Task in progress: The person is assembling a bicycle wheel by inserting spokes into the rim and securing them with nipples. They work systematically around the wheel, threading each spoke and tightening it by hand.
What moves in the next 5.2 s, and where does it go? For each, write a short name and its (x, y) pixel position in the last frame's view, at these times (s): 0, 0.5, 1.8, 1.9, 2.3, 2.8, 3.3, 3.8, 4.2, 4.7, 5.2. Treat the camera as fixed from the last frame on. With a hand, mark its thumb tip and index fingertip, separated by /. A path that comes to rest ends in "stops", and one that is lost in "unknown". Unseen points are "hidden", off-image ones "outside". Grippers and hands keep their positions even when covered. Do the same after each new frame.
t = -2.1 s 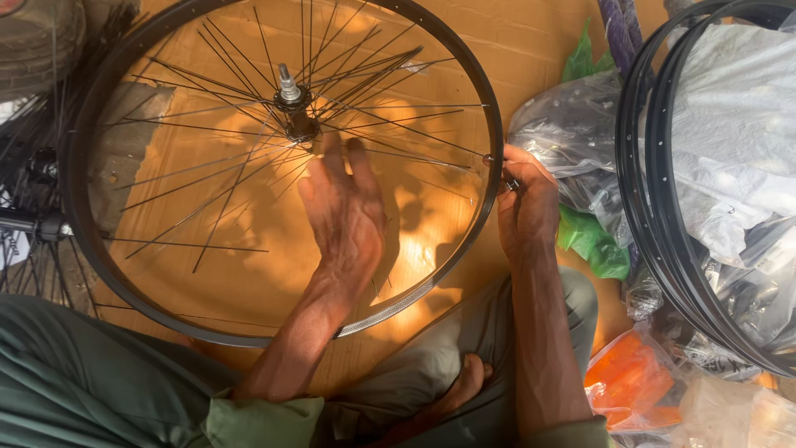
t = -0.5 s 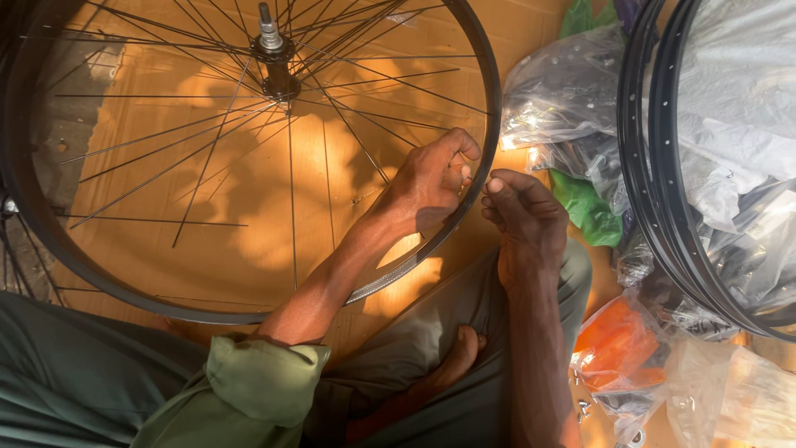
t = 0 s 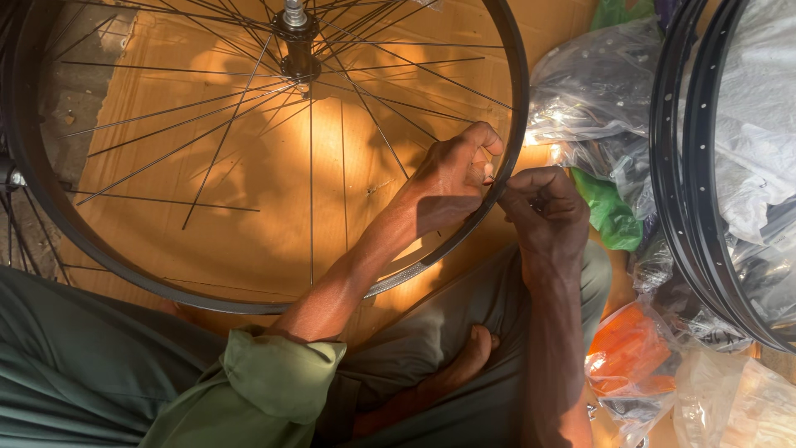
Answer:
black spoked bicycle wheel: (267, 100) (268, 98) (279, 92) (284, 89) (282, 91) (286, 90) (272, 89) (285, 79) (304, 97) (291, 91) (287, 100)
left hand: (482, 184)/(492, 154) (493, 177)/(491, 152) (510, 156)/(504, 123) (512, 157)/(506, 126) (498, 164)/(502, 122) (502, 162)/(508, 119) (498, 154)/(500, 123) (450, 166)/(438, 159) (468, 195)/(459, 188) (470, 170)/(460, 170) (467, 170)/(459, 175)
right hand: (499, 189)/(510, 184) (500, 193)/(514, 184) (528, 169)/(528, 162) (509, 170)/(510, 164) (491, 153)/(493, 160) (527, 192)/(523, 187) (500, 201)/(491, 206) (522, 159)/(517, 159) (532, 204)/(531, 193) (489, 221)/(494, 219) (486, 219)/(497, 216)

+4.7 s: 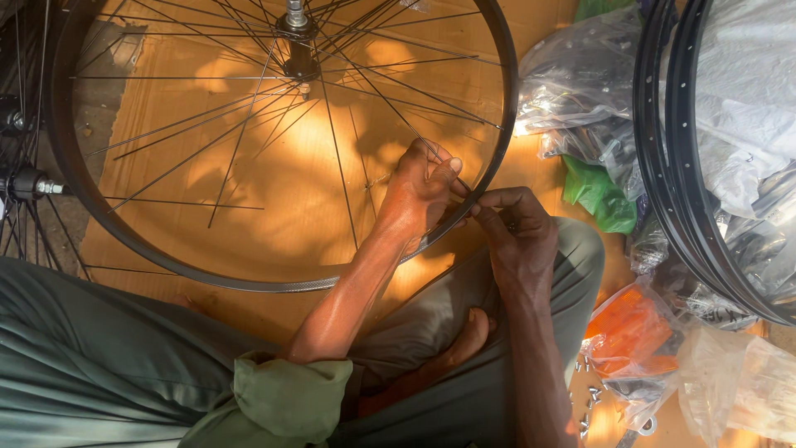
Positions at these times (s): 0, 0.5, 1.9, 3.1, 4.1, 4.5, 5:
black spoked bicycle wheel: (284, 93) (280, 101) (287, 95) (288, 95) (298, 95) (302, 94) (304, 89)
left hand: (456, 160)/(447, 161) (452, 161)/(446, 167) (475, 185)/(488, 149) (471, 183)/(490, 146) (299, 100)/(296, 68) (247, 110)/(248, 114) (324, 134)/(292, 78)
right hand: (475, 208)/(480, 205) (473, 206)/(483, 203) (473, 204)/(475, 199) (471, 205)/(476, 195) (492, 223)/(496, 183) (487, 216)/(498, 178) (493, 213)/(504, 177)

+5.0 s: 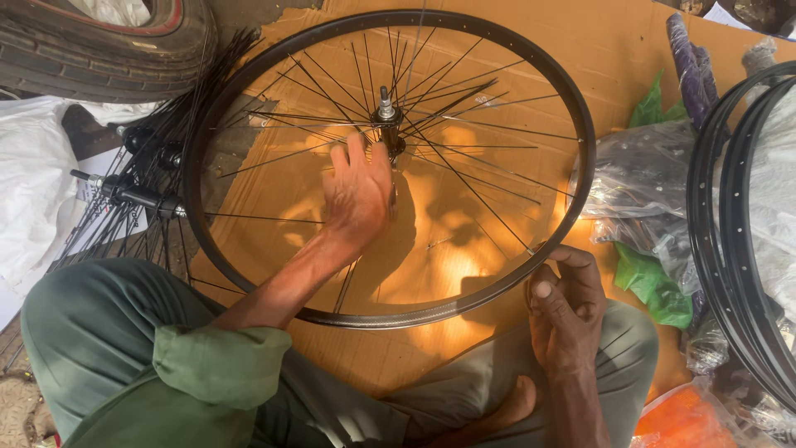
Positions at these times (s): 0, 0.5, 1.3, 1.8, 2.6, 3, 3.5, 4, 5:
left hand: (396, 200)/(378, 155) (410, 32)/(413, 39) (334, 116)/(321, 130) (389, 172)/(363, 160) (381, 172)/(374, 176) (474, 146)/(467, 155) (455, 201)/(464, 199) (380, 132)/(379, 121) (367, 130)/(384, 127)
right hand: (539, 286)/(552, 256) (531, 284)/(548, 260) (522, 284)/(543, 261) (519, 280)/(540, 257) (524, 281)/(546, 260) (526, 267)/(562, 253) (542, 264)/(566, 250) (535, 264)/(556, 253) (570, 192)/(576, 173)

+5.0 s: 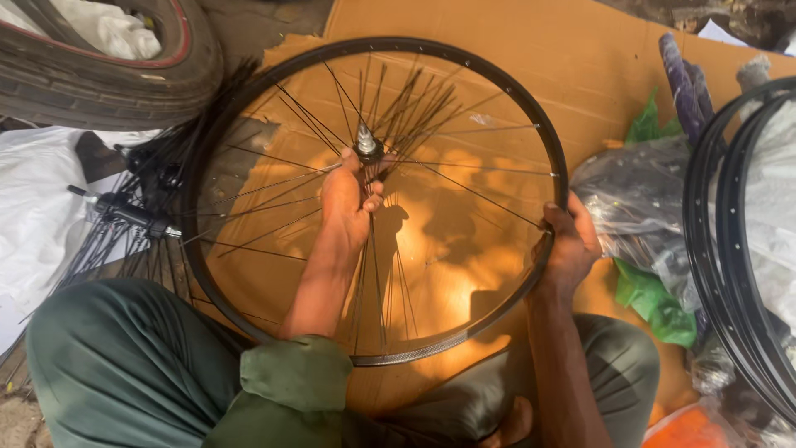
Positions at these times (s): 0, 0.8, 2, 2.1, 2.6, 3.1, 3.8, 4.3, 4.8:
black spoked bicycle wheel: (374, 197) (362, 196) (345, 196) (347, 197) (348, 203) (351, 202) (352, 204) (363, 206) (376, 216)
left hand: (352, 152)/(369, 149) (370, 202)/(379, 190) (507, 276)/(506, 269) (502, 273)/(506, 267) (515, 273)/(502, 262) (509, 273)/(499, 262) (502, 268)/(497, 262) (505, 279)/(496, 268) (522, 269)/(523, 245)
right hand: (551, 210)/(556, 191) (543, 208)/(547, 191) (563, 218)/(549, 214) (557, 262)/(550, 239) (578, 274)/(555, 276) (557, 295)/(556, 288) (523, 304)/(538, 298) (528, 297)/(536, 290) (524, 293)/(533, 283)

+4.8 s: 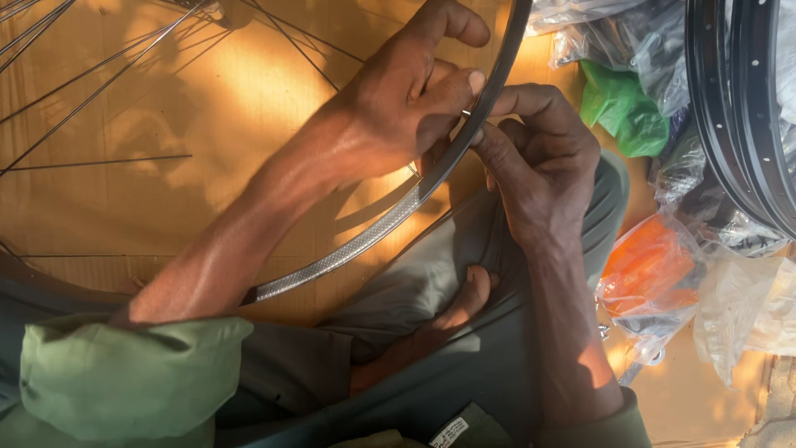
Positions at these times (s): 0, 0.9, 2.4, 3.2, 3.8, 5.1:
black spoked bicycle wheel: (199, 25) (180, 4) (162, 4) (162, 8) (168, 7) outside
left hand: (470, 91)/(470, 50) (464, 93)/(476, 25) (454, 50)/(430, 71) (453, 61)/(434, 81) (449, 69)/(422, 83) (484, 78)/(453, 101)
right hand: (475, 131)/(488, 113) (477, 127)/(486, 115) (552, 109)/(549, 91) (485, 134)/(510, 125) (484, 132)/(512, 106) (487, 119)/(495, 95)

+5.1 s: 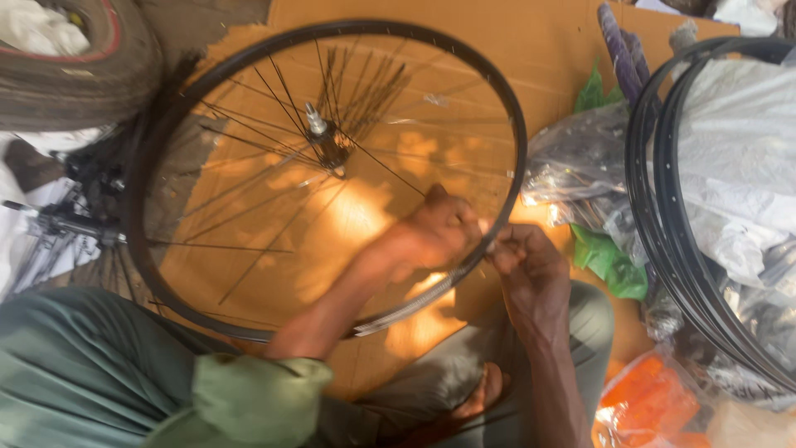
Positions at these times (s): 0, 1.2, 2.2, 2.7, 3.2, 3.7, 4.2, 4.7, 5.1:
black spoked bicycle wheel: (326, 177) (330, 173) (340, 170) (347, 159) (334, 178) (335, 176) (335, 178) stops
left hand: (489, 226)/(470, 238) (495, 228)/(469, 250) (353, 231)/(324, 195) (386, 190)/(375, 195) (340, 174)/(340, 155) (327, 159)/(317, 139) (348, 140)/(360, 150) (358, 164)/(370, 166) (344, 161)/(354, 182)
right hand: (492, 250)/(497, 237) (491, 247)/(496, 232) (491, 247)/(500, 233) (496, 236)/(516, 218) (495, 246)/(503, 240) (505, 220)/(508, 207) (508, 217)/(521, 183) (517, 203)/(527, 171) (522, 193)/(526, 165)

